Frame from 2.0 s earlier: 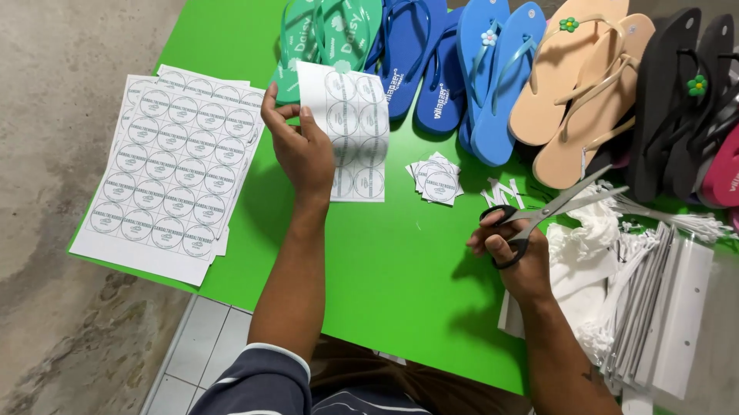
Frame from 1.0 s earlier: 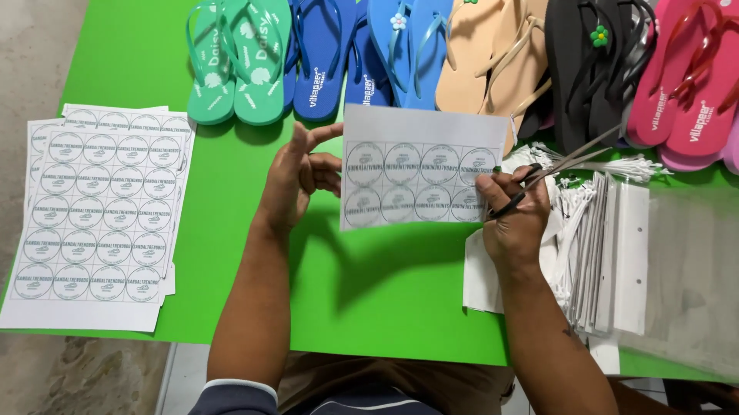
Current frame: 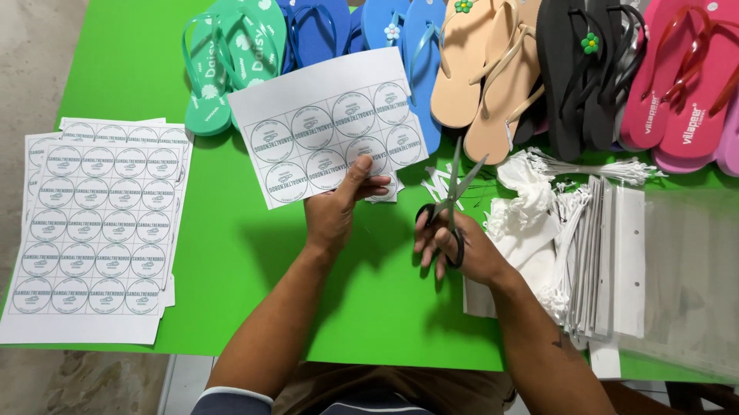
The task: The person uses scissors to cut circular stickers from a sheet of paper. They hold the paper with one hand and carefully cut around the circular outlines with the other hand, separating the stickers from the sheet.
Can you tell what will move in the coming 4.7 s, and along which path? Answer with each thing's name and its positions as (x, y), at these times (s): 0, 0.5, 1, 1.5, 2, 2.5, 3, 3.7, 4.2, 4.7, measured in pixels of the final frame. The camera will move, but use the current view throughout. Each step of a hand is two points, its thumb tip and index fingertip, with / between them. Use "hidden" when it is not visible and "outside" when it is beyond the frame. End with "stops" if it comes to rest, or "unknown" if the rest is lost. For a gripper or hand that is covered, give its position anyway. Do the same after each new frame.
black-handled scissors: (450, 204) (423, 228) (425, 227) (425, 227) (425, 227) (425, 226) (423, 223) stops
small sheet of round stickers: (326, 129) (358, 144) (361, 154) stops
left hand: (367, 165)/(377, 176) (395, 184)/(396, 189) (401, 193)/(396, 186) (403, 196)/(397, 185) (401, 198)/(395, 183) (401, 198)/(394, 181) (399, 197)/(390, 180) (396, 194)/(390, 178) (396, 190)/(390, 175) (400, 197)/(393, 185)
right hand: (437, 228)/(417, 224) (412, 259)/(409, 269) (409, 254)/(417, 267) (407, 254)/(418, 268) (407, 255)/(418, 267) (407, 255)/(420, 268) (407, 250)/(419, 270) stops

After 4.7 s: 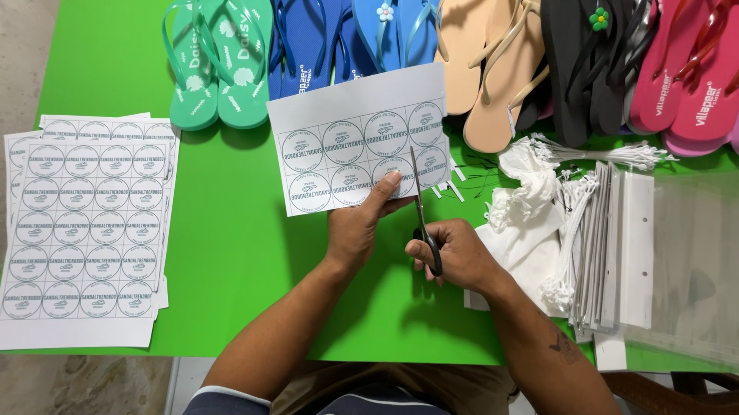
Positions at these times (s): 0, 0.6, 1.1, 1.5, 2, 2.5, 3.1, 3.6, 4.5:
black-handled scissors: (420, 211) (423, 209) (421, 209) (426, 208) (426, 208) (431, 204) (430, 203) (432, 200) (437, 197)
small sheet of round stickers: (354, 141) (359, 142) (361, 143) (365, 148) (364, 148) (371, 152) (369, 152) (373, 153) (378, 157)
left hand: (396, 190)/(389, 177) (400, 188)/(394, 173) (397, 187)/(391, 173) (402, 190)/(394, 177) (404, 186)/(398, 173) (403, 184)/(390, 168) (406, 184)/(391, 161) (409, 185)/(393, 161) (416, 187)/(401, 165)
right hand: (403, 244)/(418, 266) (404, 239)/(419, 263) (403, 242)/(420, 264) (406, 241)/(423, 261) (406, 239)/(423, 261) (411, 237)/(426, 259) (408, 233)/(426, 256) (411, 233)/(427, 257) (415, 231)/(429, 255)

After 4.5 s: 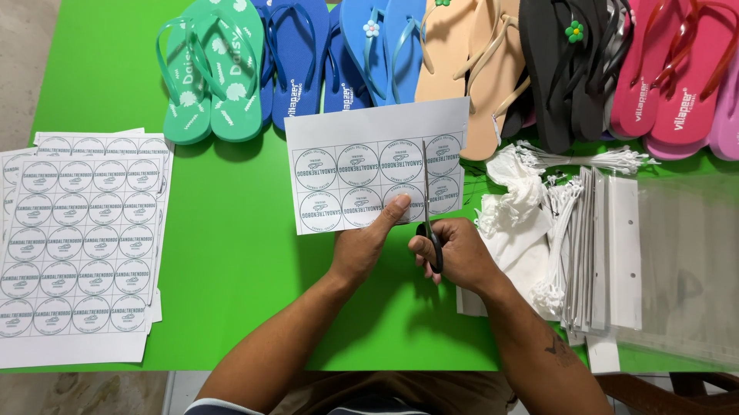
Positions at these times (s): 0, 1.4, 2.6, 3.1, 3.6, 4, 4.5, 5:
black-handled scissors: (427, 205) (432, 201) (435, 196) (438, 193) (440, 191) (441, 189) (442, 188) (450, 187)
small sheet of round stickers: (367, 167) (370, 171) (370, 173) (373, 173) (375, 174) (376, 175) (378, 176) (334, 167)
left hand: (405, 195)/(391, 175) (414, 202)/(397, 180) (423, 194)/(410, 200) (432, 189)/(413, 199) (439, 182)/(413, 207) (445, 179)/(416, 200) (438, 186)/(413, 201) (394, 192)/(387, 185)
right hand: (406, 238)/(421, 262) (409, 233)/(425, 257) (413, 227)/(428, 252) (415, 224)/(429, 250) (417, 220)/(432, 249) (418, 217)/(431, 244) (420, 215)/(431, 242) (426, 209)/(434, 236)

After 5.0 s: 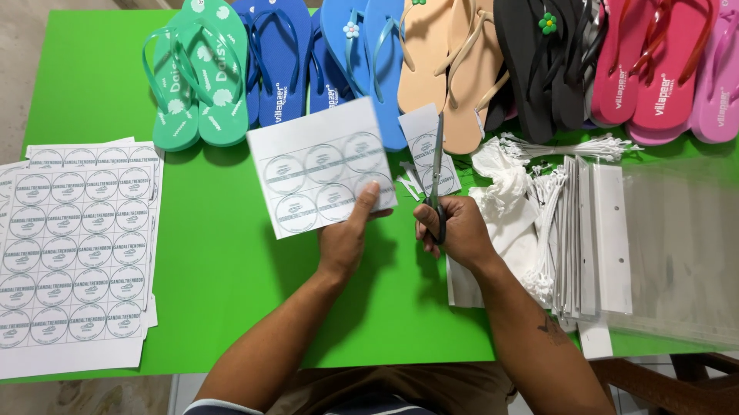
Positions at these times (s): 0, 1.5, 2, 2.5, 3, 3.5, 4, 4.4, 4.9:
black-handled scissors: (436, 182) (518, 160) (525, 171) (496, 181) (512, 176) (446, 180) (398, 224) stops
small sheet of round stickers: (322, 167) (214, 229) stops
narrow sticker strip with blank end: (428, 150) (436, 142) (442, 140) (396, 171) (394, 193) (346, 158) (336, 155) (360, 173) (363, 177)
left hand: (380, 189)/(374, 183) (417, 215)/(403, 220) (418, 215)/(406, 220) (402, 193)/(386, 182) (406, 197)/(401, 200) (346, 166)/(350, 159) (334, 165)/(330, 151) (361, 180)/(356, 168) (368, 180)/(362, 172)
right hand: (413, 205)/(423, 231) (456, 166)/(496, 161) (458, 167)/(501, 164) (432, 193)/(466, 173) (445, 184)/(478, 167) (431, 198)/(413, 219) (386, 262)/(399, 266) (389, 256)/(404, 266) (385, 250)/(401, 266)

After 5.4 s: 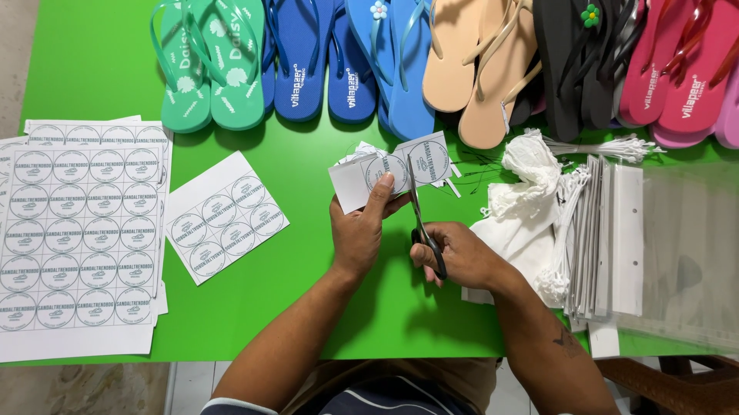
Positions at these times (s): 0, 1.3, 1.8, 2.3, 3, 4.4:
narrow sticker strip with blank end: (387, 173) (384, 172) (382, 171) (381, 171) (376, 179) (361, 183)

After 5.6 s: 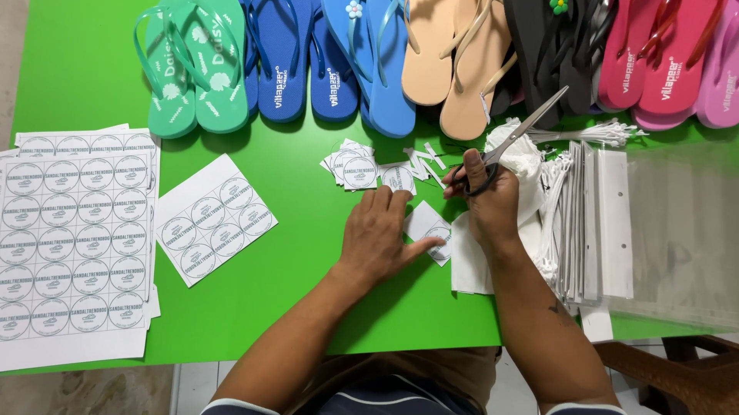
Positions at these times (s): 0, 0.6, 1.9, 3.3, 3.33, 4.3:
black-handled scissors: (494, 154) (494, 160) (472, 163) (478, 166) stops
single square sticker with round logo: (397, 179) (403, 192) (397, 213) (399, 190) (399, 190) (400, 180)
left hand: (443, 238)/(404, 198) (418, 203)/(406, 181) (403, 226)/(384, 198) (388, 185)/(369, 159) (394, 188)/(377, 163) (409, 184)/(407, 190)
right hand: (473, 148)/(458, 178) (467, 153)/(455, 179) (452, 162)/(439, 191) (414, 194)/(440, 172) (415, 193)/(441, 171) (423, 181)/(443, 168)

